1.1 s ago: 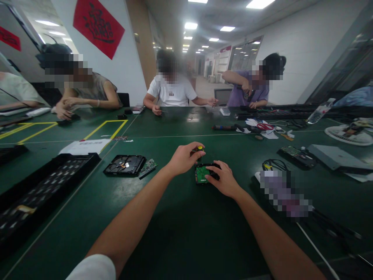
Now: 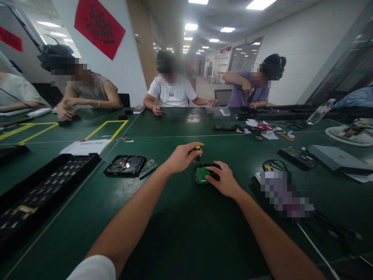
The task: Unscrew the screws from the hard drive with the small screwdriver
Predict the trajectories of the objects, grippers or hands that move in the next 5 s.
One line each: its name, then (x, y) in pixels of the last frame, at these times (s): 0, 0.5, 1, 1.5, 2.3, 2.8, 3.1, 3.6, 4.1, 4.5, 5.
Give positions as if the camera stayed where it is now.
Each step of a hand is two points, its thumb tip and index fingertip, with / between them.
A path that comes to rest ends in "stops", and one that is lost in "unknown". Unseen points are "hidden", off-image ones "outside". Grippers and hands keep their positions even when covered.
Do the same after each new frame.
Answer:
small yellow and black screwdriver: (198, 152) (199, 153) (201, 153) (200, 155) (204, 156) (204, 158) (198, 154) stops
left hand: (201, 152)/(205, 145) (205, 154)/(207, 146) (203, 152)/(209, 145) (205, 150)/(206, 147) (212, 149)/(210, 151) (208, 152)/(206, 152) (203, 145)/(203, 147) (205, 147)/(206, 147) (204, 146)/(206, 146) (209, 151)/(201, 148) (203, 144)/(203, 148)

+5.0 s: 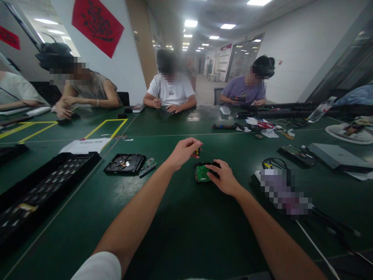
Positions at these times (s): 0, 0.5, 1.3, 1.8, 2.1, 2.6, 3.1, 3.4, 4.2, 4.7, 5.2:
left hand: (203, 142)/(203, 146) (204, 142)/(206, 143) (205, 143)/(205, 146) (209, 149)/(208, 149) (204, 142)/(206, 146) (207, 145)/(206, 148) (206, 144)/(202, 145) (204, 142)/(204, 144) (204, 144)/(206, 144) (207, 148)/(200, 147) (205, 145)/(207, 144)

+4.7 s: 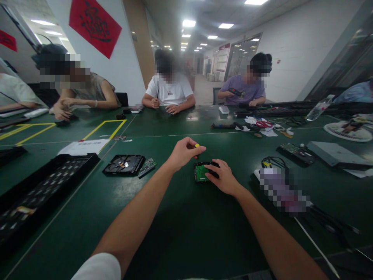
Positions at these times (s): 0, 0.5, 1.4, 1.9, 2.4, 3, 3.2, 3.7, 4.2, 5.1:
left hand: (206, 147)/(198, 146) (204, 145)/(205, 143) (199, 142)/(203, 141) (203, 143)/(206, 143) (203, 142)/(203, 145) (202, 142)/(204, 143) (202, 141)/(204, 143) (202, 143)/(198, 145) (202, 142)/(205, 147) (203, 142)/(202, 146)

